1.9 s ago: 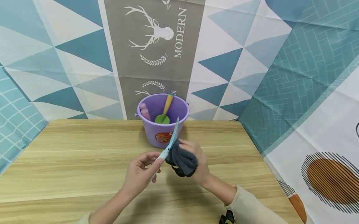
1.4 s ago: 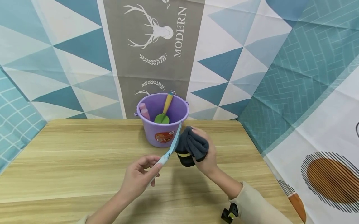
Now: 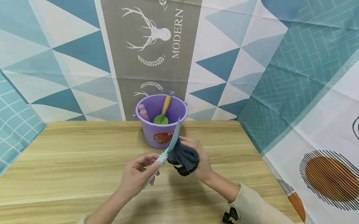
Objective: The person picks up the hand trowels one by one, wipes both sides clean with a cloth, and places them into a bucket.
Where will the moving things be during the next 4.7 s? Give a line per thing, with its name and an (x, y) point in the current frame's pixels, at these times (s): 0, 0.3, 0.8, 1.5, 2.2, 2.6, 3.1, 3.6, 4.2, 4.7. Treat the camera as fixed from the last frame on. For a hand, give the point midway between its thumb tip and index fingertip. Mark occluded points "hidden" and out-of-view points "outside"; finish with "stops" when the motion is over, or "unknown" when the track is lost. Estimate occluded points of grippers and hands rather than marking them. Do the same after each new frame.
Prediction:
light blue hand trowel: (167, 152) (167, 154) (171, 156) (166, 153) (164, 152) (166, 156) (169, 159) (167, 157) (163, 151) (154, 143)
dark gray cloth: (183, 157) (189, 148) (191, 142) (184, 151) (181, 156) (189, 145) (190, 142) (187, 148) (183, 155) (184, 158)
left hand: (157, 163) (155, 165) (159, 166) (156, 163) (154, 162) (155, 167) (158, 168) (156, 166) (152, 161) (144, 154)
right hand: (178, 148) (184, 140) (187, 133) (177, 141) (175, 146) (183, 136) (186, 133) (180, 138) (174, 146) (174, 152)

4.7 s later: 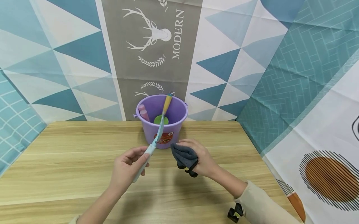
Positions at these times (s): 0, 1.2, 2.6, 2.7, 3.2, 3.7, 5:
light blue hand trowel: (154, 143) (150, 135) (148, 119) stops
left hand: (144, 154) (135, 144) (139, 114) (140, 112) (142, 106) (145, 104) (146, 112)
right hand: (175, 152) (177, 164) (178, 164) (178, 165) (181, 165) stops

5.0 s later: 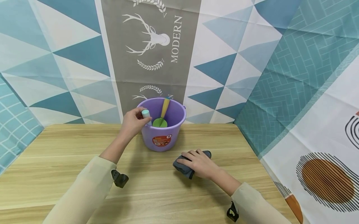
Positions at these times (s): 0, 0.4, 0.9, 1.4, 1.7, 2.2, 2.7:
right hand: (180, 165) (179, 166) (180, 166) (180, 168) (180, 170) (180, 174) unknown

